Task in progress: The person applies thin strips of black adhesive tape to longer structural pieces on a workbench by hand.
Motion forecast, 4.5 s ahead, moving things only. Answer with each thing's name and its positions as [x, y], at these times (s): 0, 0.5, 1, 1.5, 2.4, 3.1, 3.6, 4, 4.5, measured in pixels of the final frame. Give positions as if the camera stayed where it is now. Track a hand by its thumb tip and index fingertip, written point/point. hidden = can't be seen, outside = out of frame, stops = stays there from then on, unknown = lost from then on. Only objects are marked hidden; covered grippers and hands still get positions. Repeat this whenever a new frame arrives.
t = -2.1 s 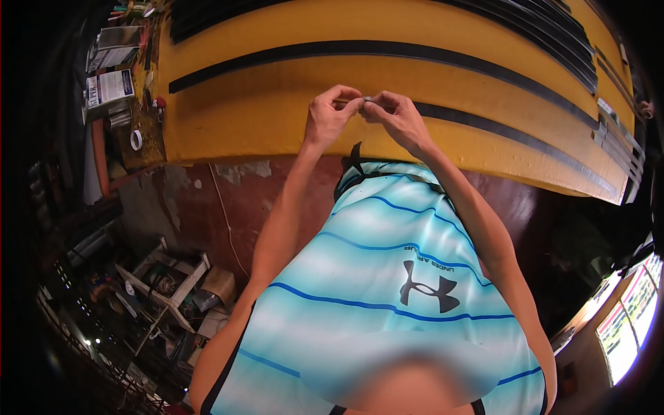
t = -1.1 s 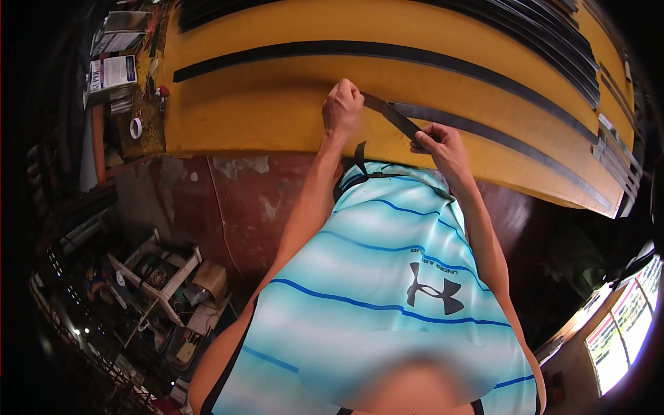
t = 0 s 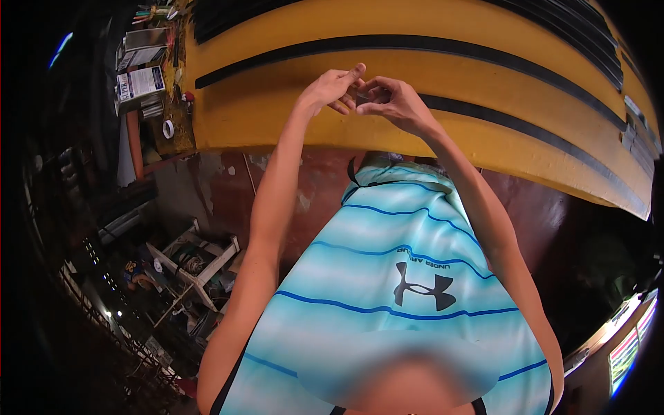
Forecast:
left hand: [363, 65]/[361, 87] [369, 89]/[376, 85] [368, 90]/[377, 85] [367, 90]/[376, 85] [361, 89]/[372, 84] [360, 89]/[373, 83] [350, 89]/[360, 84] stops
right hand: [356, 110]/[364, 93] [393, 105]/[392, 90] [394, 103]/[394, 88] [385, 96]/[394, 88] stops

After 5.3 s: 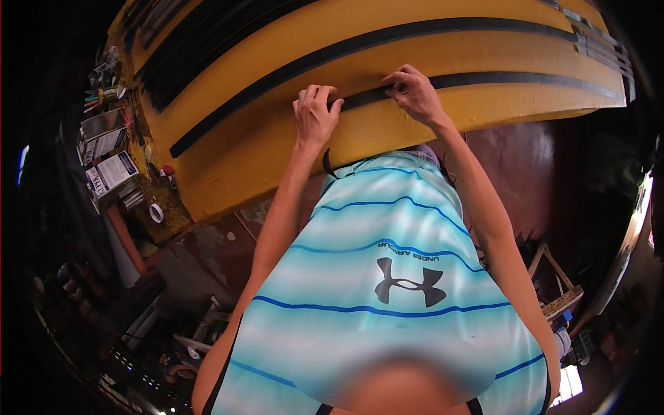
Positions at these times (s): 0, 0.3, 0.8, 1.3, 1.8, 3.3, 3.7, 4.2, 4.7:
short black strip: [361, 99] [366, 100] [366, 100] [366, 100] [367, 99] [354, 109] [362, 116] [358, 110] [357, 105]
long black strip: [510, 77] [510, 77] [510, 77] [510, 77] [510, 77] [492, 79] [479, 81] [484, 78] [488, 76]
left hand: [340, 102]/[333, 91] [391, 111]/[378, 79] [411, 109]/[396, 84] [355, 120]/[342, 103] [345, 105]/[337, 92] [353, 115]/[348, 111] [356, 122]/[350, 119] [355, 118]/[348, 109] [351, 109]/[344, 101]
right hand: [391, 90]/[386, 83] [419, 80]/[413, 61] [419, 95]/[411, 70] [421, 98]/[412, 71] [420, 95]/[413, 74] [356, 110]/[364, 103] [367, 75]/[374, 73] [373, 108]/[366, 98] [373, 108]/[366, 94]

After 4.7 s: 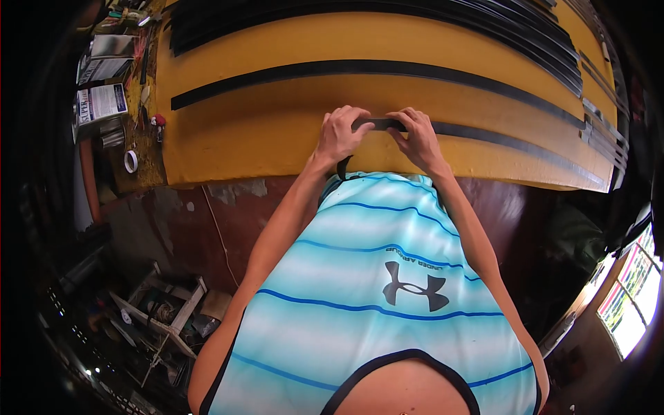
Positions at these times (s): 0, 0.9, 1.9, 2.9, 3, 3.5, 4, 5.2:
long black strip: [498, 138] [452, 135] [421, 112] [418, 70] [415, 69] [403, 70] [369, 63] [452, 130]
left hand: [370, 125]/[366, 115] [244, 123]/[242, 113] [252, 135]/[258, 110] [232, 93]/[236, 72] [233, 92]/[237, 72] [247, 90]/[250, 69] [256, 88]/[255, 70] [529, 140]/[535, 135]
right hand: [390, 131]/[389, 116] [469, 135]/[469, 131] [570, 147]/[569, 140] [514, 100]/[520, 78] [511, 98]/[513, 78] [520, 102]/[518, 89] [522, 104]/[523, 88] [551, 160]/[553, 158]

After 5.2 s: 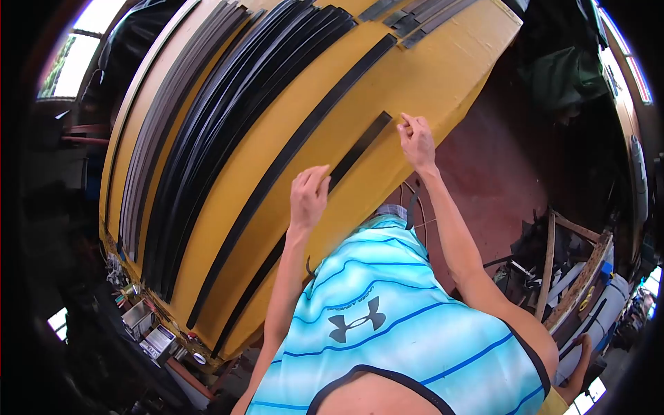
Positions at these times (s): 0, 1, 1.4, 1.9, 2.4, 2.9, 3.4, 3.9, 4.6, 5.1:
long black strip: [282, 245] [290, 228] [294, 225] [291, 225] [292, 225] [287, 231] [284, 235] [284, 235] [289, 229] [289, 226]
left hand: [327, 179]/[327, 167] [365, 121]/[360, 115] [368, 124]/[363, 116] [367, 125]/[363, 118] [361, 123]/[357, 115] [361, 124]/[359, 119] [349, 116]/[344, 108] [345, 114]/[339, 108] [366, 122]/[361, 115] [367, 122]/[363, 116]
right hand: [399, 126]/[402, 118] [384, 110]/[381, 110] [389, 115]/[388, 112] [387, 112]/[385, 114] [382, 113]/[382, 110] [382, 111]/[381, 112] [385, 121]/[383, 127] [373, 142]/[385, 146] [377, 114]/[372, 112] [374, 122]/[380, 117]

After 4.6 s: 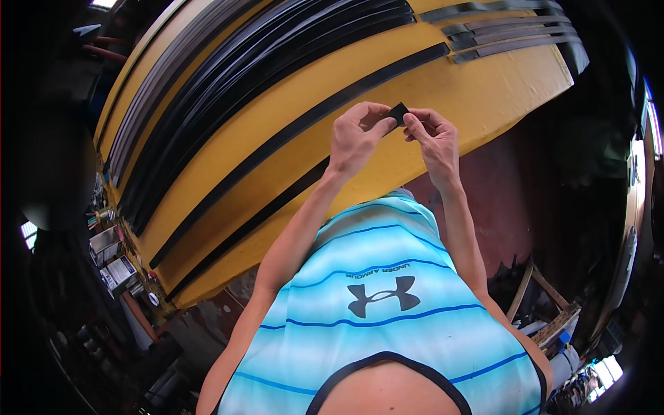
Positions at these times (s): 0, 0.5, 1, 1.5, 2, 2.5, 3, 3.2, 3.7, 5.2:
left hand: [391, 120]/[389, 112] [393, 121]/[391, 113] [399, 125]/[394, 115] [399, 130]/[395, 121] [402, 135]/[397, 127] [397, 129]/[392, 121] [399, 132]/[394, 125] [399, 130]/[394, 122] [400, 132]/[395, 124] [399, 126]/[391, 118]
right hand: [406, 116]/[401, 113] [399, 124]/[408, 120] [412, 123]/[415, 122] [414, 128]/[417, 127] [417, 126]/[416, 128] [416, 122]/[415, 124] [418, 124]/[413, 124] [415, 125]/[409, 124] [416, 127]/[414, 129] [418, 132]/[420, 132]

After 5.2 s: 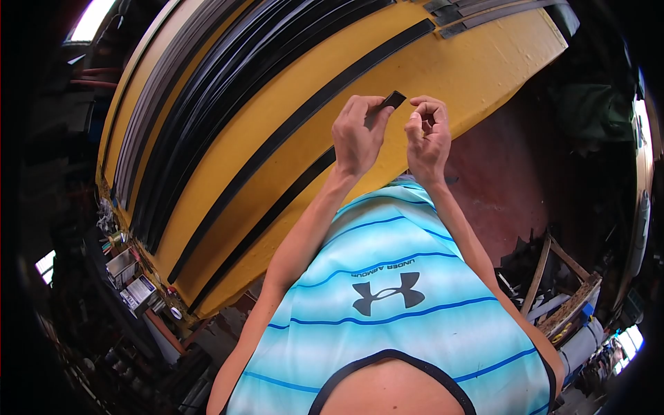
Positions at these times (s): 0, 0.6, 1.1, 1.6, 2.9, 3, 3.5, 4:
right hand: [411, 114]/[414, 113] [423, 105]/[422, 120] [428, 125]/[429, 125] [396, 108]/[399, 104] [401, 105]/[399, 105] [402, 105]/[400, 105] [407, 108]/[404, 110] [401, 113]/[401, 115]

